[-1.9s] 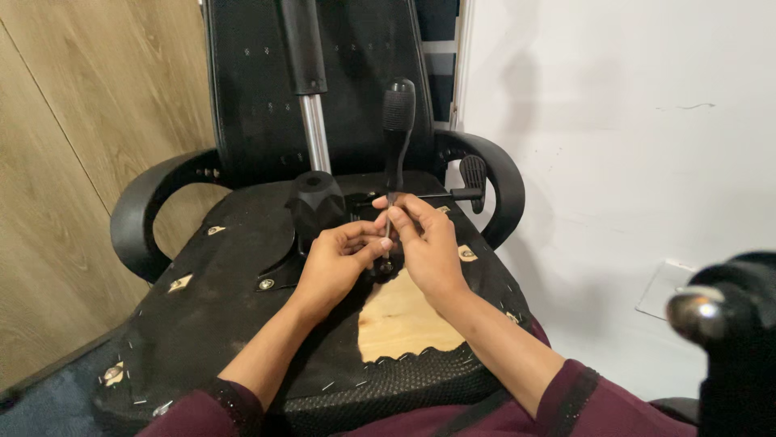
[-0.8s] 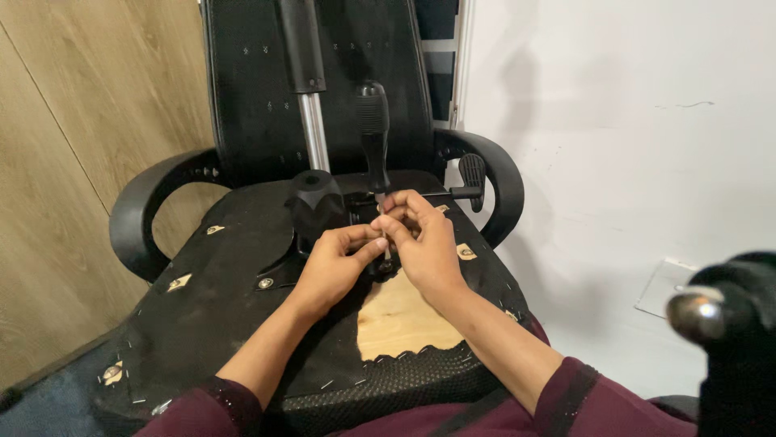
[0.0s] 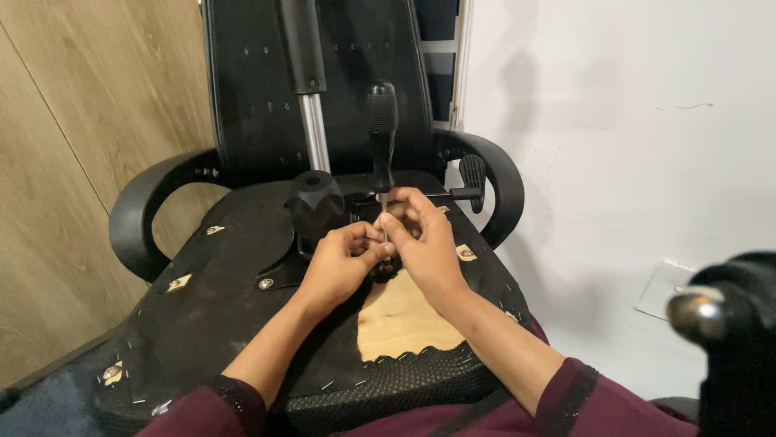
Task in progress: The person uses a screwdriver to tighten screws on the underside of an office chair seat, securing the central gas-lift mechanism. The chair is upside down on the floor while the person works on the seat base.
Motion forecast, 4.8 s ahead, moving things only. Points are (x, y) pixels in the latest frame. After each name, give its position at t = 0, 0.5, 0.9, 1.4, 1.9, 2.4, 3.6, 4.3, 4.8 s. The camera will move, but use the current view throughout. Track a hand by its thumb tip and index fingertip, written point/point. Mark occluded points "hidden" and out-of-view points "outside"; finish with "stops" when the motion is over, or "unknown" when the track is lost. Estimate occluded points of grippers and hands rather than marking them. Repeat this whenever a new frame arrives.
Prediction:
black-handled screwdriver: (383, 172) (401, 171) (384, 172) (393, 170) (384, 173) (361, 181) (383, 170) (388, 168) (397, 166)
left hand: (389, 249)/(386, 248) (385, 242)/(393, 226) (388, 246)/(384, 246) (384, 242)/(393, 233) (387, 247)/(394, 236) (384, 249)/(386, 231) (389, 244)/(399, 237) stops
right hand: (384, 218)/(381, 201) (386, 214)/(373, 205) (380, 218)/(380, 206) (386, 213)/(378, 209) (383, 215)/(380, 209) (368, 227)/(367, 218) (383, 220)/(377, 206) (386, 214)/(377, 205) (388, 214)/(382, 196)

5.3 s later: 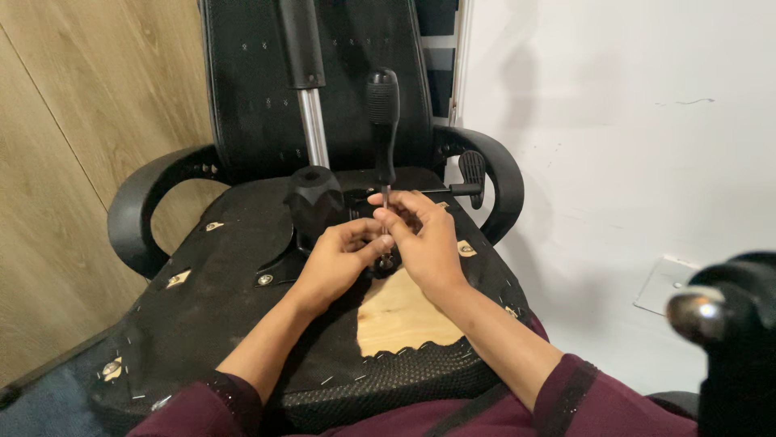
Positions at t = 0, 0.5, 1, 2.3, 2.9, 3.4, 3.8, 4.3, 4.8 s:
right hand: (378, 213)/(375, 199) (380, 214)/(371, 205) (378, 213)/(378, 198) (373, 214)/(374, 207) (377, 213)/(379, 204) (383, 207)/(382, 213) (384, 207)/(379, 201) (383, 210)/(384, 203) (382, 212)/(375, 207)

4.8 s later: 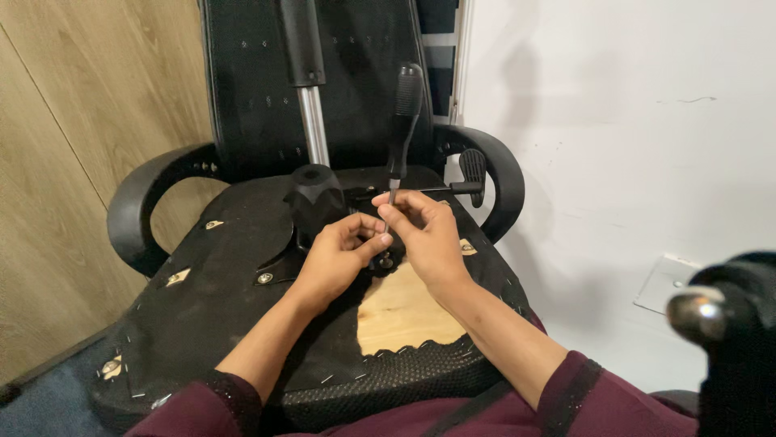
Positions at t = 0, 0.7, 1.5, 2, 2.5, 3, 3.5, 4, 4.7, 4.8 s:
black-handled screwdriver: (398, 159) (385, 156) (354, 175) (375, 158) (384, 156) (378, 153) (381, 154) (398, 161) (388, 160) (397, 162)
left hand: (385, 242)/(385, 237) (385, 235)/(388, 234) (390, 249)/(390, 237) (383, 231)/(389, 214) (382, 231)/(390, 216) (381, 230)/(386, 211) (380, 233)/(384, 214) (383, 241)/(388, 235) stops

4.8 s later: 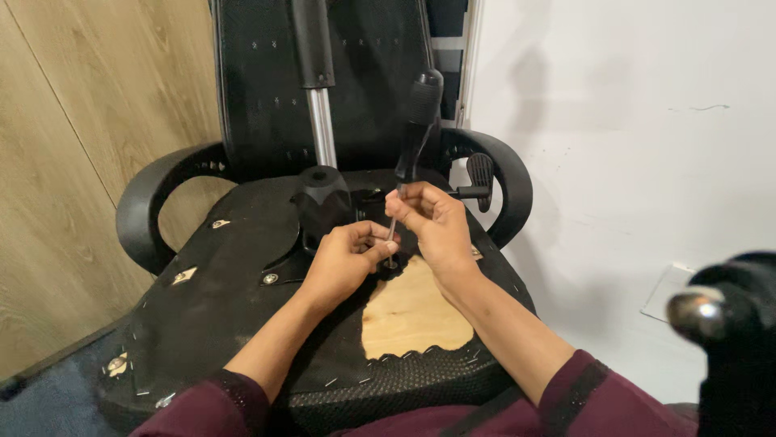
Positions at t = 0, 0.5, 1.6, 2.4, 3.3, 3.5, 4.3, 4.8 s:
right hand: (389, 202)/(391, 198) (389, 194)/(385, 183) (408, 92)/(418, 62) (418, 76)/(410, 58) (409, 79)/(395, 64) (393, 76)/(408, 68) (401, 89)/(398, 67) (402, 88)/(416, 74)

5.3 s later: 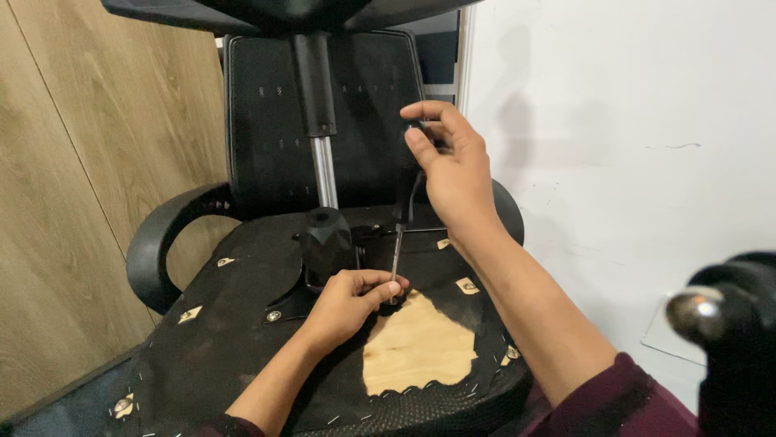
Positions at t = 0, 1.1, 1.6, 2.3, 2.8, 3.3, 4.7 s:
left hand: (397, 285)/(404, 283) (396, 291)/(401, 287) (399, 295)/(402, 291) (396, 291)/(400, 286) (394, 290)/(398, 287) (398, 292)/(402, 289) (396, 300)/(401, 292)
right hand: (407, 134)/(405, 117) (394, 137)/(402, 120) (384, 134)/(396, 115) (402, 145)/(400, 127) (427, 143)/(427, 122) (409, 148)/(417, 123) (397, 149)/(405, 128)

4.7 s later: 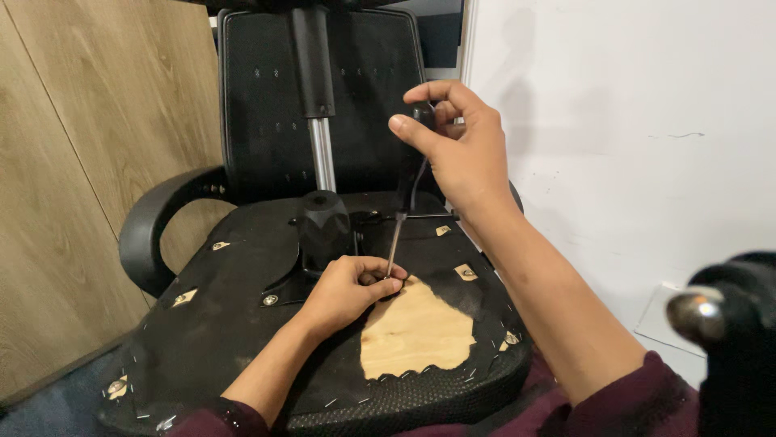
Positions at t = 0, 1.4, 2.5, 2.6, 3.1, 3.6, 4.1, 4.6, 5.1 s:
right hand: (401, 128)/(410, 108) (426, 125)/(415, 93) (408, 114)/(399, 92) (401, 114)/(411, 94) (415, 113)/(432, 104) (411, 118)/(407, 98) (416, 112)/(414, 87) (407, 121)/(412, 98) (391, 121)/(409, 94)

